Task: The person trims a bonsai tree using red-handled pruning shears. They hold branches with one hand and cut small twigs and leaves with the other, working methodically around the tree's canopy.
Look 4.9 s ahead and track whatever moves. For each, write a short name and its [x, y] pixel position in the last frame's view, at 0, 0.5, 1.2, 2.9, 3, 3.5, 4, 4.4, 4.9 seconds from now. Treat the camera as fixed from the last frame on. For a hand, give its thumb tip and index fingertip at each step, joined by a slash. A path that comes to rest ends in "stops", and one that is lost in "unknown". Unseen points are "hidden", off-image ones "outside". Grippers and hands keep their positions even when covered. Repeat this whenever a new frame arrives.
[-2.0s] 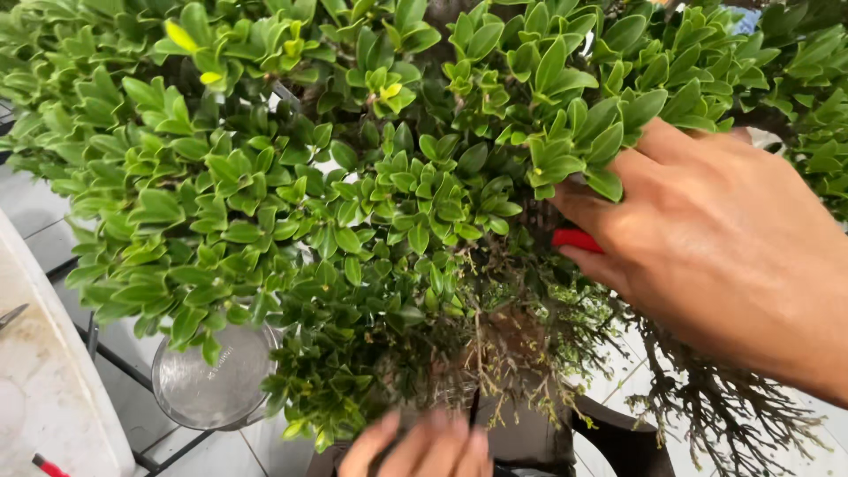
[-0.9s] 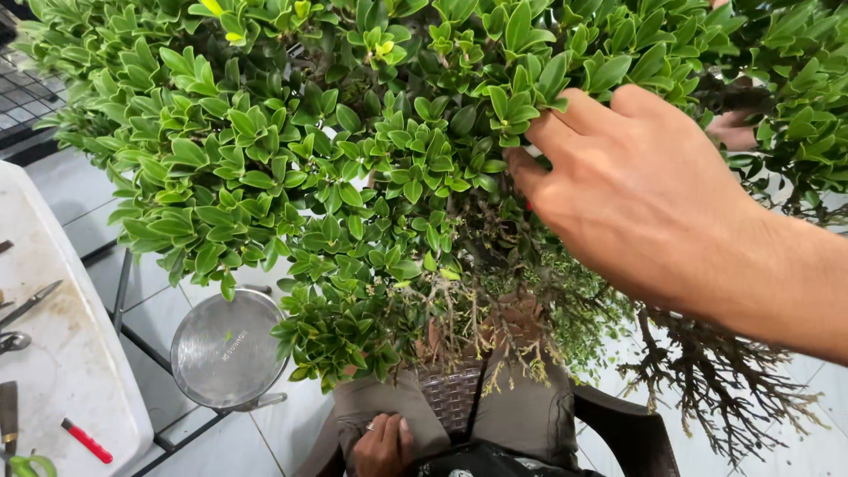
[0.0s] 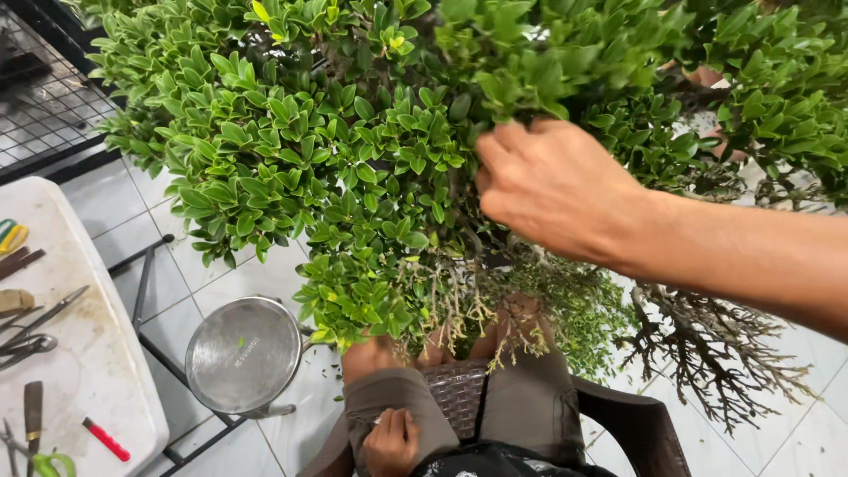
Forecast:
red-and-white-handled pruning shears: [597, 204] [668, 229] [560, 444] [507, 389] [511, 388] [515, 413] [660, 427] [605, 312] [570, 282]
small green leaf sprig: hidden hidden hidden [501, 144] [440, 222] [270, 415] hidden hidden hidden
left hand: [408, 412]/[407, 418] [411, 418]/[409, 414] [499, 175]/[486, 137] [514, 266]/[497, 238] [478, 320]/[468, 279] [281, 427]/[276, 425] [313, 401]/[312, 389] [528, 383]/[562, 325] [534, 275]/[557, 230]
right hand: [508, 186]/[515, 173] [680, 280]/[700, 183] [584, 454]/[548, 432] [531, 389]/[503, 389] [530, 388]/[503, 387] [525, 411]/[500, 424] [708, 474]/[645, 416] [597, 334]/[603, 304] [562, 304]/[584, 270]

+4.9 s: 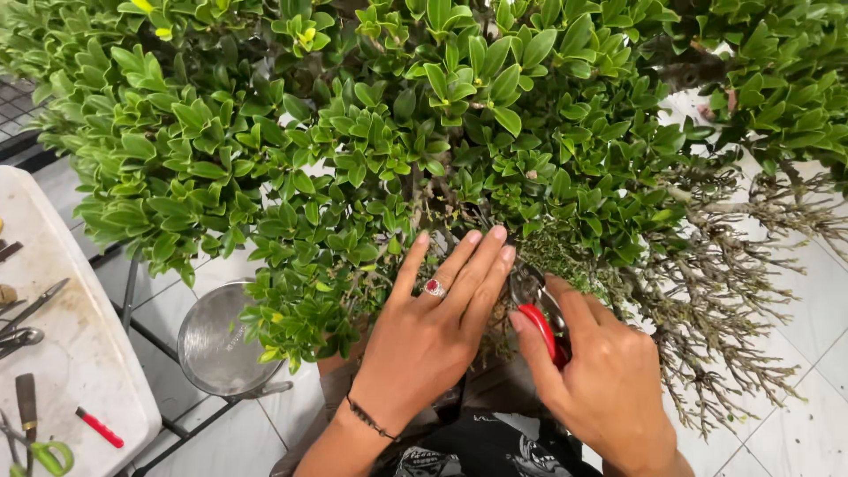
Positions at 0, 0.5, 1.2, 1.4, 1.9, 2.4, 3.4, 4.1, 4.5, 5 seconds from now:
red-and-white-handled pruning shears: [530, 298] [523, 287] [520, 283] [520, 282] [532, 283] [516, 280] [548, 286] [529, 274] [527, 275] [544, 281]
left hand: [484, 299]/[510, 249] [475, 288]/[500, 239] [478, 285]/[503, 238] [472, 285]/[502, 238] [479, 293]/[517, 240] [478, 289]/[502, 237] [478, 296]/[522, 251] [449, 214]/[447, 188] [452, 213]/[448, 210] [451, 201]/[434, 185]
right hand: [520, 324]/[547, 285] [511, 312]/[534, 282] [511, 309]/[531, 277] [511, 310]/[528, 277] [557, 290]/[539, 320] [537, 289]/[529, 317] [547, 320]/[569, 259] [535, 300]/[550, 256] [535, 296]/[549, 258] [545, 314]/[572, 267]

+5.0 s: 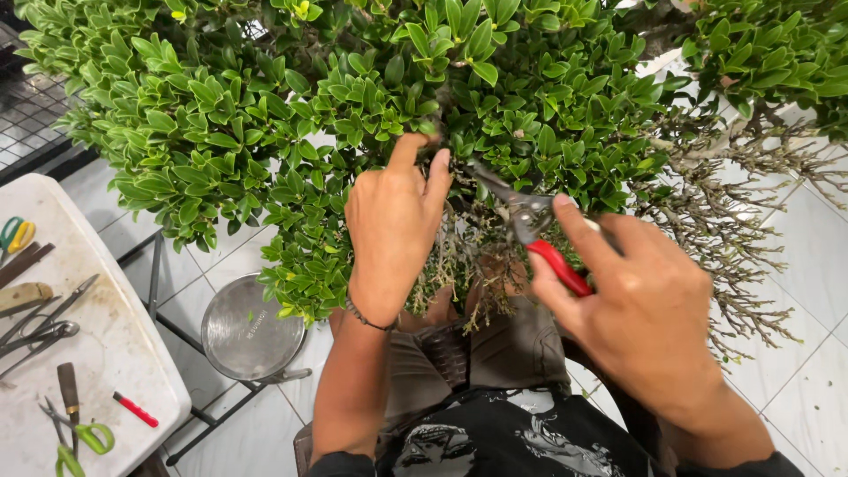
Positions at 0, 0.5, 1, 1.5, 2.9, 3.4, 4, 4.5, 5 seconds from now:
red-and-white-handled pruning shears: [533, 223] [531, 232] [526, 225] [521, 221] [512, 227] [532, 229] [558, 274] [596, 295] [619, 302]
left hand: [443, 157]/[428, 145] [443, 165]/[441, 161] [441, 169]/[440, 165] [441, 174]/[443, 166] [443, 165]/[447, 162] [435, 165]/[436, 145] [452, 159]/[452, 154] [345, 231]/[342, 213] [210, 371]/[217, 382]
right hand: [536, 254]/[556, 207] [536, 256]/[543, 219] [530, 248]/[532, 216] [529, 239]/[524, 216] [521, 241]/[514, 261] [547, 246]/[525, 249] [580, 296]/[542, 284] [628, 312]/[588, 290] [650, 337]/[621, 293]

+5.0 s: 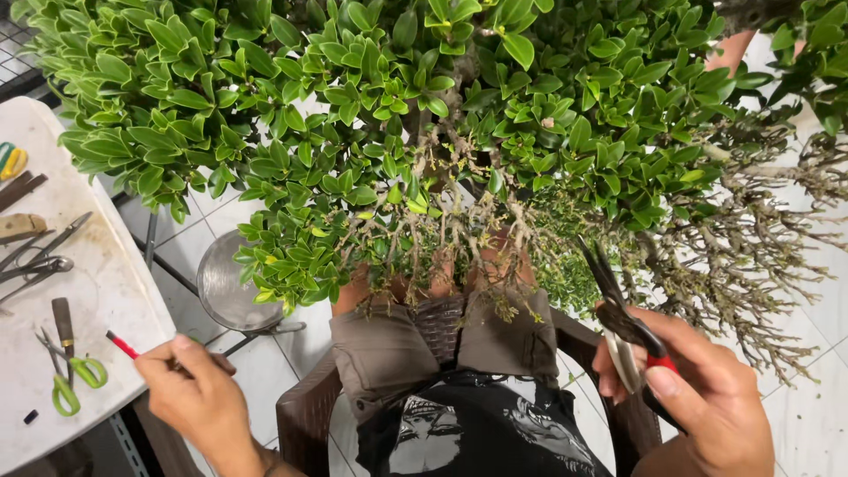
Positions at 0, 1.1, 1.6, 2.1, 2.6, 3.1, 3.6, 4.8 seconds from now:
red-and-white-handled pruning shears: [625, 329] [480, 159] [461, 151] [447, 155] [437, 155] [425, 155] [431, 155] [485, 214]
left hand: [175, 342]/[184, 353] [406, 223]/[398, 197] [409, 220]/[401, 188] [404, 226]/[402, 185] [407, 225]/[405, 185] [408, 223]/[406, 186] [417, 221]/[401, 184] [394, 176]/[380, 174]
right hand: [653, 376]/[629, 318] [482, 188]/[510, 114] [466, 178]/[497, 102] [456, 198]/[479, 101] [457, 212]/[466, 96] [444, 206]/[491, 130] [443, 197]/[524, 164] [491, 249]/[514, 192]

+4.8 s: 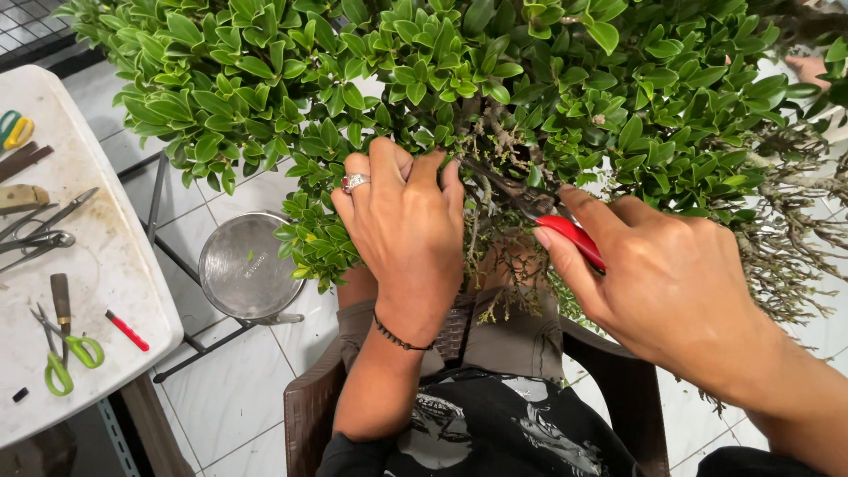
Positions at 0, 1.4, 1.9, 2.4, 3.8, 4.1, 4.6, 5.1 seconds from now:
red-and-white-handled pruning shears: [541, 208] [544, 194] [546, 193] [547, 184] [557, 188] [548, 184] [562, 149] [531, 141]
left hand: [452, 165]/[438, 163] [447, 145]/[435, 131] [439, 152]/[435, 130] [442, 145]/[437, 136] [437, 157]/[436, 146] [436, 159]/[434, 147] [425, 161]/[422, 143] [422, 159]/[419, 139]
right hand: [546, 242]/[569, 188] [544, 226]/[575, 173] [544, 227]/[574, 180] [546, 219]/[580, 160] [559, 208]/[567, 201] [552, 203]/[566, 199] [569, 180]/[600, 117] [542, 175]/[557, 98]

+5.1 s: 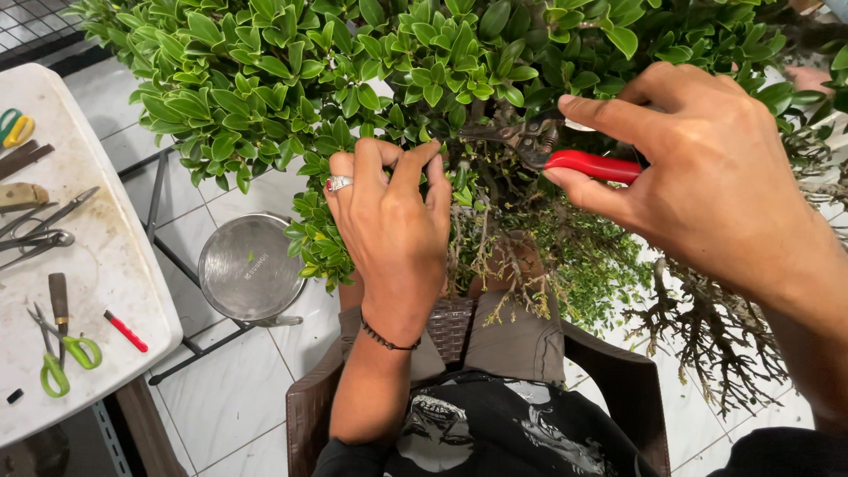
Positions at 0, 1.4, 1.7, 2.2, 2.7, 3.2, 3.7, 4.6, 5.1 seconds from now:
red-and-white-handled pruning shears: [543, 146] [545, 146] [568, 135] [536, 135] [547, 131] [559, 166] [532, 163] [685, 217] [515, 270]
left hand: [434, 162]/[432, 143] [435, 162]/[432, 146] [434, 164]/[433, 148] [433, 162]/[431, 148] [432, 166]/[431, 148] [409, 180]/[405, 173] [404, 181]/[401, 169] [425, 172]/[435, 130] [400, 152]/[401, 137]
right hand: [553, 180]/[570, 103] [551, 176]/[570, 113] [577, 171]/[603, 101] [543, 167]/[564, 94] [547, 166]/[574, 96] [558, 209]/[595, 133] [539, 200]/[558, 131] [683, 259]/[713, 184] [556, 287]/[506, 304]

